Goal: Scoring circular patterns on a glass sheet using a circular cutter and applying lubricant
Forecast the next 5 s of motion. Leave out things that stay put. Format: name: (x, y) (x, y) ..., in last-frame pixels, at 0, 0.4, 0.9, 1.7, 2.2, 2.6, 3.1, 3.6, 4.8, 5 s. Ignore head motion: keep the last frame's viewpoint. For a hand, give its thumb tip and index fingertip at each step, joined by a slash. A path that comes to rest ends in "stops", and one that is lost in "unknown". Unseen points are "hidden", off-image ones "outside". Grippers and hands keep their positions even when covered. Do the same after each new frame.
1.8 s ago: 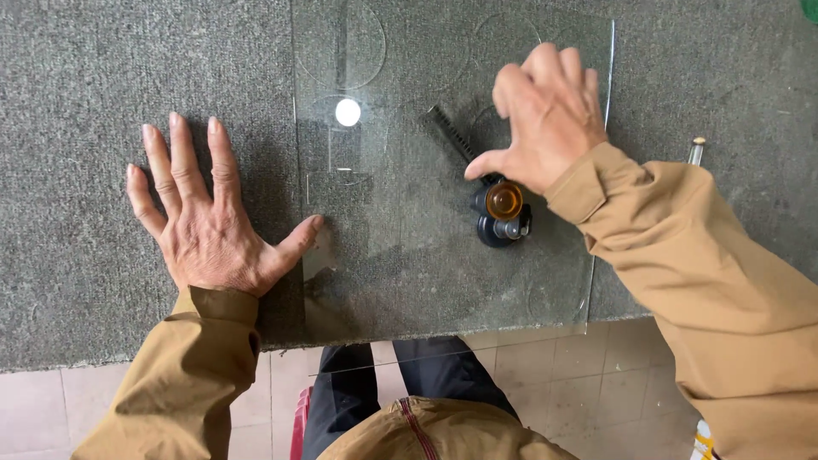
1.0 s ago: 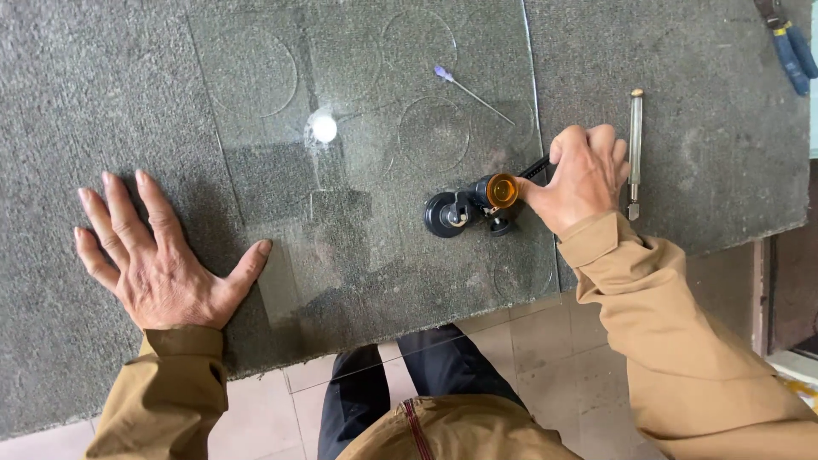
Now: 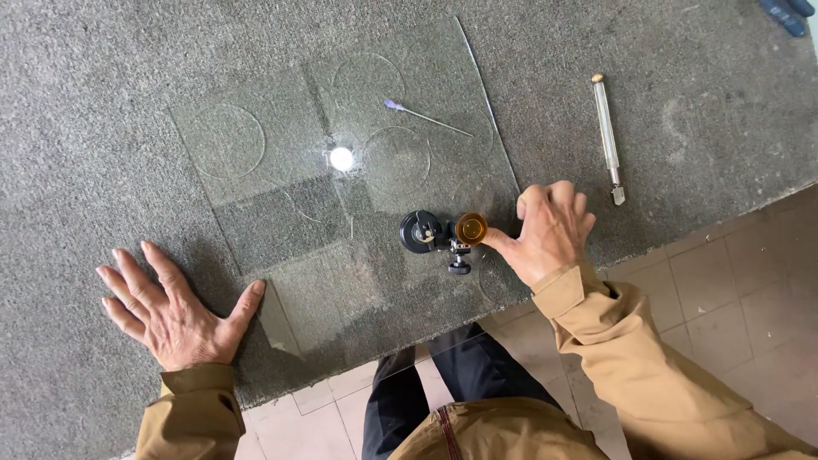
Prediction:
black circular glass cutter with amber cap: (461, 233) (461, 238) (435, 241) (485, 336) (448, 391) (449, 393) (473, 311) (448, 312) (395, 269) (392, 269)
pen-style glass cutter with brass cap: (608, 138) (608, 138) (608, 138) (585, 147) (477, 247) (498, 211) (581, 165) stops
left hand: (263, 286)/(142, 247) (326, 281)/(242, 240) (430, 261)/(415, 217) (471, 368)/(473, 341) (439, 418)/(442, 399) (448, 423)/(448, 404) (454, 347)/(458, 325) (431, 325)/(426, 290) (354, 276)/(341, 247) (368, 274)/(344, 247)
right hand: (472, 236)/(525, 220) (482, 212)/(505, 197) (411, 245)/(419, 222) (595, 171)/(600, 170) (498, 258)/(499, 248) (530, 231)/(534, 222) (551, 235)/(544, 224) (497, 287)/(496, 282) (446, 238)/(453, 233) (440, 233)/(445, 229)

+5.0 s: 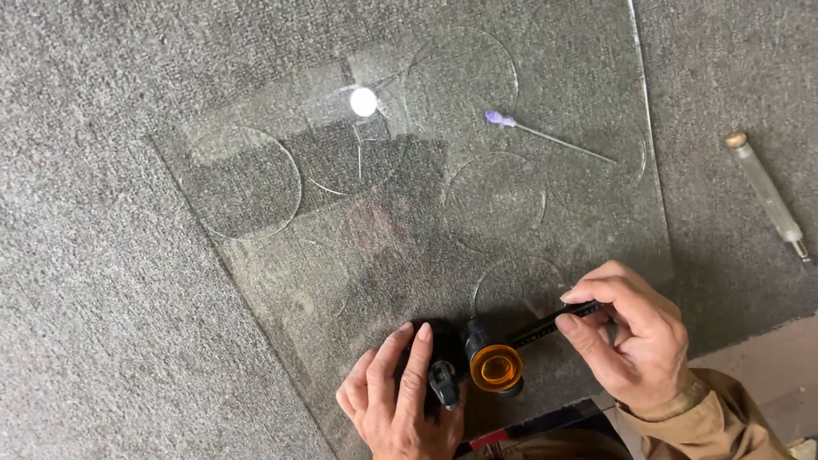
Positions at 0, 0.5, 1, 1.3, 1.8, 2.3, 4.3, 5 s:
black circular glass cutter with amber cap: (491, 360) (484, 361) (491, 332) (472, 323) (464, 313) (473, 310) (480, 359) (494, 344)
left hand: (459, 369)/(424, 329) (445, 367)/(416, 329) (430, 367)/(418, 320) (407, 364)/(414, 324) (416, 333)/(416, 322) (430, 328)/(424, 317) (435, 356)/(395, 319) (425, 363)/(418, 312)
right hand: (565, 315)/(568, 304) (562, 323)/(569, 306) (566, 269)/(577, 243) (507, 218)/(507, 164) (454, 203)/(443, 144) (462, 195)/(453, 141) (575, 329)/(584, 309) (577, 320)/(577, 305)

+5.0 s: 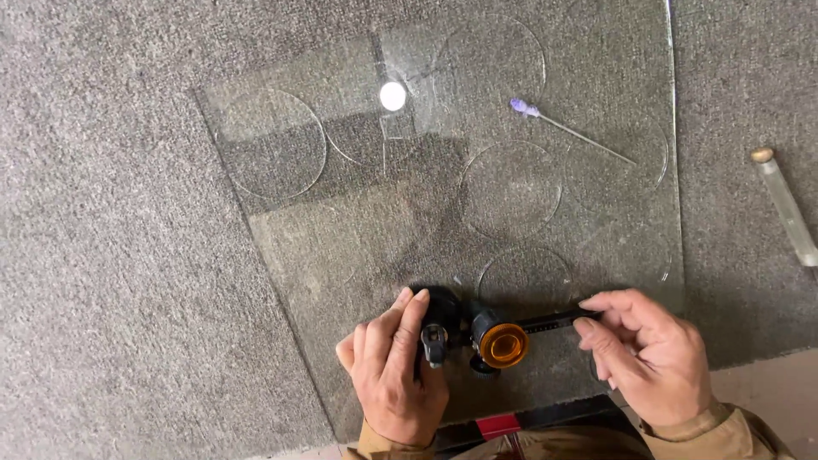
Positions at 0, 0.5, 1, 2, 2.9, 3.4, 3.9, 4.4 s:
black circular glass cutter with amber cap: (493, 339) (491, 345) (454, 325) (496, 336) stops
purple-tipped lubricant swab: (573, 133) (573, 133) (573, 133) (573, 133) (471, 275) (540, 272) (606, 326) (499, 399)
left hand: (423, 346)/(422, 295) (441, 345)/(425, 291) (442, 337)/(431, 290) (225, 349)/(133, 356) (240, 339)/(136, 354) (244, 335)/(137, 350) (225, 350)/(124, 361) (270, 377)/(149, 375)
right hand: (582, 327)/(584, 311) (500, 388)/(505, 364) (410, 356)/(446, 347) (621, 156)/(645, 129) (523, 249)/(513, 269) (586, 256)/(577, 268) (654, 357)/(644, 354) (530, 432)/(526, 424)

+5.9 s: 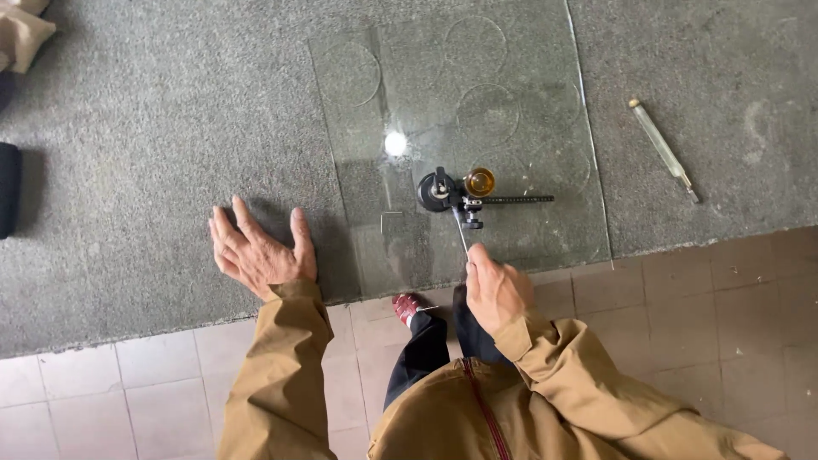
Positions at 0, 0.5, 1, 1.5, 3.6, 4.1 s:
black circular glass cutter with amber cap: (473, 190) (473, 190) (473, 190) (473, 190) (439, 238) (402, 194)
purple-tipped lubricant swab: (463, 239) (422, 217) (505, 174) (559, 99) (532, 81) (532, 81)
right hand: (469, 267)/(469, 270) (427, 242)/(427, 242) (509, 212)/(498, 215) (581, 114)/(584, 121) (464, 256)/(474, 263) (401, 228)/(419, 218)

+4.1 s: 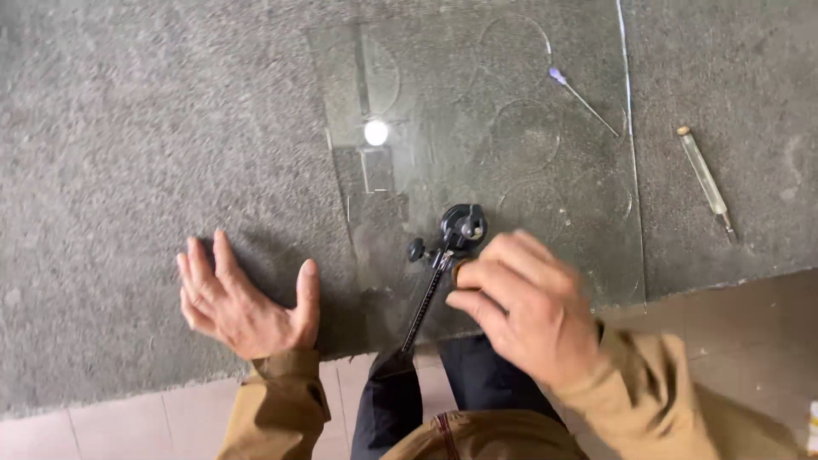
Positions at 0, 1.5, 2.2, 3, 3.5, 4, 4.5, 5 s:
black circular glass cutter with amber cap: (447, 261) (504, 214) (508, 230) (489, 238) (459, 247) (541, 313) (425, 376) (376, 389)
pen-style glass cutter with brass cap: (707, 181) (707, 181) (707, 181) (707, 181) (707, 181) (680, 181) (509, 251) (517, 242)
left hand: (310, 265)/(215, 235) (301, 262)/(202, 235) (304, 259)/(203, 231) (457, 259)/(435, 193) (448, 255)/(444, 219) (528, 348)/(525, 327) (440, 410)/(417, 402) (377, 432)/(361, 413)
right hand: (440, 300)/(466, 289) (513, 203)/(576, 169) (522, 234)/(579, 211) (468, 226)/(471, 196) (458, 236)/(469, 225) (676, 193)/(696, 191) (524, 264)/(525, 256) (535, 265)/(541, 254)

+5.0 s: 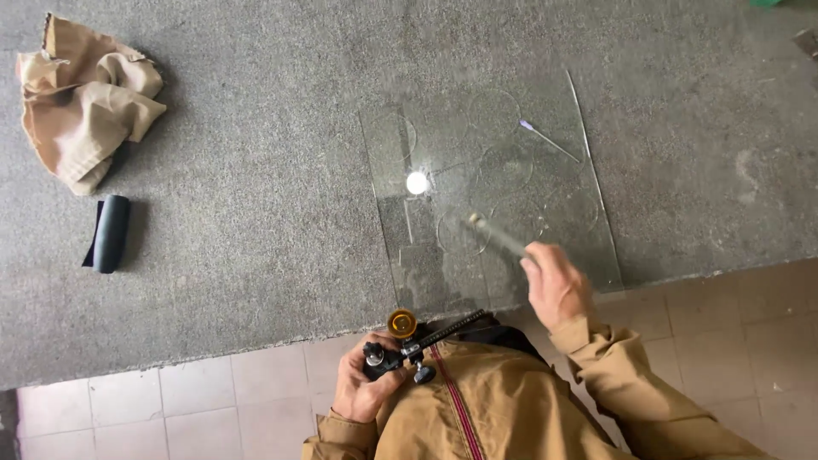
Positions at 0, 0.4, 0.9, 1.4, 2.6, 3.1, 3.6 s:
black circular glass cutter with amber cap: (406, 342) (434, 320) (452, 286) (440, 259) (434, 248) (434, 249) (439, 244)
pen-style glass cutter with brass cap: (511, 244) (646, 198) (644, 200) (644, 200) hidden hidden hidden
left hand: (407, 372)/(396, 358) (427, 345)/(424, 333) (434, 308)/(437, 277) (415, 274)/(410, 229) (395, 248)/(391, 233) (384, 246)/(379, 233) (401, 239)/(387, 219)
right hand: (527, 261)/(531, 253) (645, 220)/(653, 203) (501, 273)/(498, 280) (491, 249)/(488, 249) (481, 244)/(477, 240) (485, 253)/(482, 240) (487, 238)/(485, 236)

